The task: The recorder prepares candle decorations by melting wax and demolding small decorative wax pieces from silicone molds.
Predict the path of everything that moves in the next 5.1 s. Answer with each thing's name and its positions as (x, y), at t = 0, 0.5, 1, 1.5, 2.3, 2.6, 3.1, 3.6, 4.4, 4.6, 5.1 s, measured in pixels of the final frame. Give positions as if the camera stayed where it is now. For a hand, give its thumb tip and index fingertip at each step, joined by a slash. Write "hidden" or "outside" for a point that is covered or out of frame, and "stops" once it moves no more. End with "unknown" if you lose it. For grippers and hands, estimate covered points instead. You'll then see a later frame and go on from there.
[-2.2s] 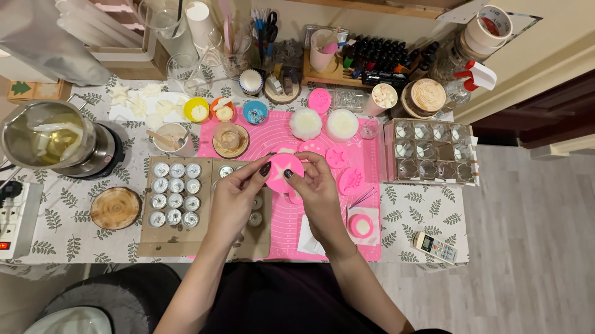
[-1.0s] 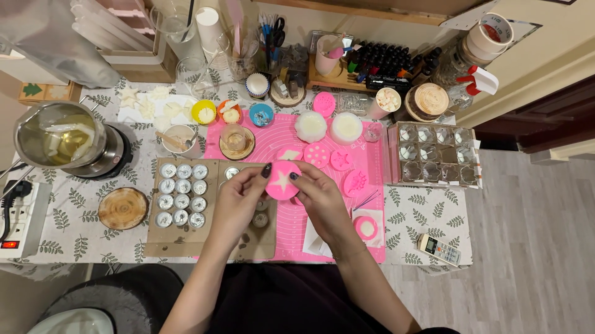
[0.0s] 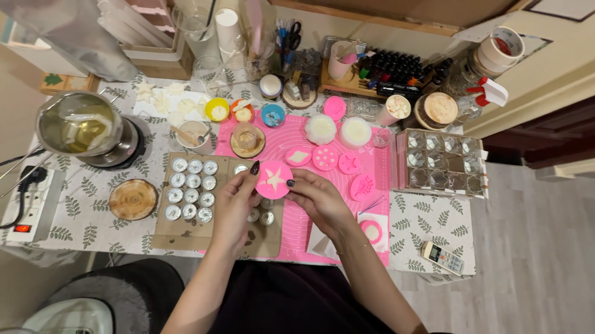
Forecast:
round pink starfish silicone mold: (273, 179) (219, 182) (194, 145) (194, 124) (191, 128) (197, 130) (181, 132) (178, 132) (196, 126) (198, 129) (189, 135)
white wax starfish: (273, 178) (188, 130) (110, 87) (111, 44) (119, 54) (147, 50) (205, 87) stops
left hand: (254, 173)/(262, 172) (222, 177)/(226, 170) (187, 133)/(199, 138) (183, 113)/(196, 118) (186, 123)/(194, 127) (185, 119)/(196, 123) (164, 124)/(177, 126) (159, 125)/(174, 128) (184, 114)/(191, 115) (186, 119)/(194, 115) (182, 125)/(191, 122)
right hand: (296, 180)/(288, 169) (238, 182)/(235, 168) (211, 151)/(216, 130) (209, 126)/(210, 112) (193, 134)/(194, 114) (217, 124)/(213, 121) (245, 116)/(250, 120) (258, 119)/(260, 121) (208, 120)/(206, 106) (211, 121)/(209, 106) (199, 126)/(189, 111)

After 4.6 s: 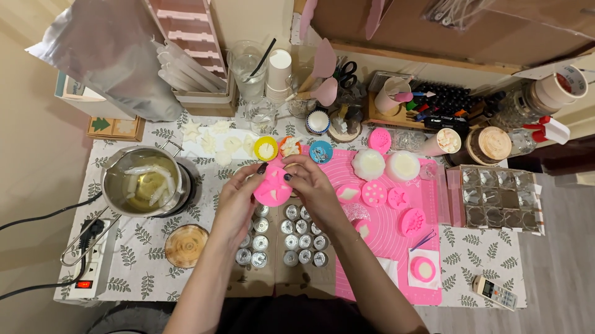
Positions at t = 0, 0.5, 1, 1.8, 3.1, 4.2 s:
round pink starfish silicone mold: (272, 186) (263, 192) (262, 195) (261, 199) (247, 183) (260, 193)
left hand: (260, 176)/(261, 167) (252, 179)/(255, 171) (251, 184)/(247, 179) (252, 187)/(241, 180) (230, 182)/(225, 181) (250, 181)/(258, 179)
right hand: (288, 180)/(283, 162) (280, 188)/(270, 173) (276, 190)/(268, 181) (266, 197)/(267, 187) (290, 156)/(287, 149) (271, 188)/(265, 171)

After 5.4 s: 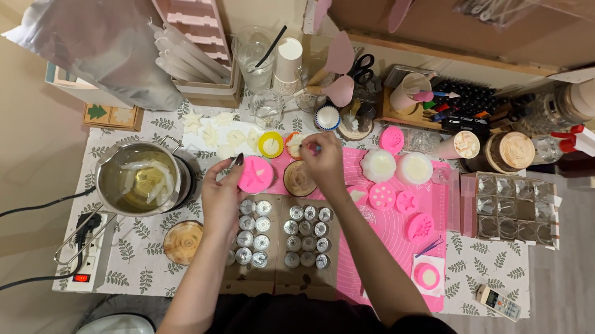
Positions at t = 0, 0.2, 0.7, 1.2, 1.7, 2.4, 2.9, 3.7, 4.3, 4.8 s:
round pink starfish silicone mold: (254, 174) (249, 175) (244, 177) (272, 176) (269, 180) (270, 179) (247, 169) (246, 172) (408, 207) (433, 194)
left hand: (239, 166)/(231, 161) (233, 168)/(231, 165) (229, 169)/(241, 168) (254, 168)/(255, 164) (257, 173)/(261, 171) (256, 171)/(261, 163) (231, 174)/(232, 167) (226, 178)/(229, 172) (341, 207)/(343, 206) (342, 224)/(337, 209)
right hand: (304, 147)/(305, 144) (305, 145)/(306, 142) (309, 142)/(308, 138) (273, 181)/(281, 163) (275, 177)/(278, 164) (284, 171)/(279, 158) (305, 152)/(307, 146) (315, 158)/(316, 156) (408, 215)/(408, 207) (435, 198)/(434, 195)

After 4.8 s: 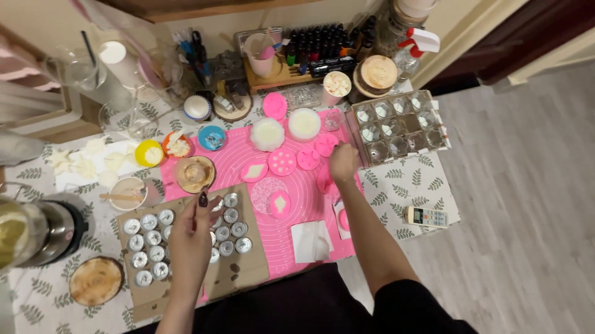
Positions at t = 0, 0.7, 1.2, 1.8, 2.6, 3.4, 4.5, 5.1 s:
oval pink leaf silicone mold: (279, 204) (279, 204) (279, 204) (262, 203) (257, 206) (248, 203) (249, 217) (248, 211)
white wax leaf: (280, 204) (280, 204) (280, 204) (262, 203) (257, 206) (247, 203) (249, 218) (247, 213)
left hand: (203, 202)/(206, 190) (214, 217)/(212, 204) (217, 224)/(216, 211) (239, 222)/(236, 203) (245, 210)/(245, 187) (234, 211)/(232, 187) (220, 209)/(233, 221) (230, 214)/(240, 216)
right hand: (337, 147)/(337, 145) (309, 180)/(336, 165) (299, 184)/(323, 167) (258, 222)/(270, 190) (269, 213)/(266, 190) (257, 215)/(254, 183) (263, 219)/(253, 201) (263, 212)/(255, 193)

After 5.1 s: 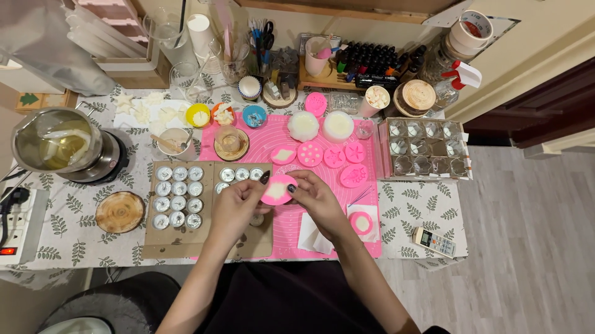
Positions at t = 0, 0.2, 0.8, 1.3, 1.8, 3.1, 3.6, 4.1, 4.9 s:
oval pink leaf silicone mold: (277, 189) (272, 192) (272, 186) (267, 191) (271, 192) (229, 190) (157, 181) (128, 183) (137, 185)
white wax leaf: (276, 190) (270, 192) (271, 186) (265, 191) (271, 192) (230, 191) (157, 181) (128, 185) (138, 185)
left hand: (262, 186)/(268, 192) (255, 185)/(264, 195) (260, 183)/(260, 183) (252, 181)/(253, 188) (254, 182)/(252, 185) (206, 181)/(212, 183) (130, 171)/(150, 177) (96, 175)/(120, 174) (114, 182)/(132, 183)
right hand: (291, 192)/(288, 175) (287, 191)/(283, 178) (279, 197)/(277, 175) (279, 197)/(271, 180) (281, 195)/(272, 178) (242, 196)/(236, 173) (174, 184)/(175, 165) (155, 185)/(154, 175) (151, 186)/(152, 173)

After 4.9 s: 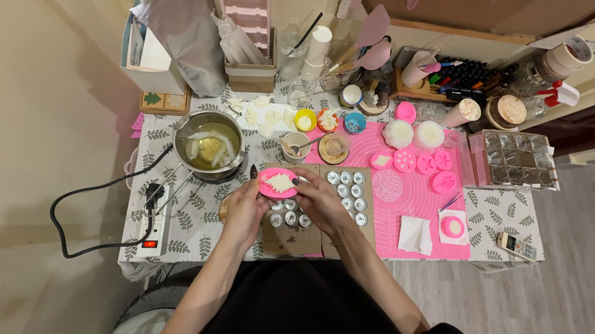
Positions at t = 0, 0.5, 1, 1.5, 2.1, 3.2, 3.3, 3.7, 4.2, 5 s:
oval pink leaf silicone mold: (278, 183) (279, 193) (276, 192) (271, 194) (270, 192) (227, 173) (228, 173) (227, 174) (229, 167) (275, 160)
white wax leaf: (279, 183) (279, 193) (274, 189) (283, 178) (305, 168) (276, 118) (277, 121) hidden hidden hidden
left hand: (254, 178)/(267, 180) (261, 180)/(269, 181) (259, 183)/(270, 186) (259, 179)/(263, 183) (252, 182)/(255, 184) (200, 167)/(208, 171) (201, 169)/(208, 170) (203, 169)/(208, 171) (205, 164)/(210, 166) (253, 156)/(260, 148)
right hand: (297, 185)/(290, 172) (290, 198)/(285, 175) (291, 196)/(287, 173) (284, 192)/(276, 175) (317, 177)/(304, 173) (278, 116)/(277, 115) (278, 122)/(277, 119) (278, 135)/(277, 134) (278, 128)/(276, 124) (280, 170)/(281, 153)

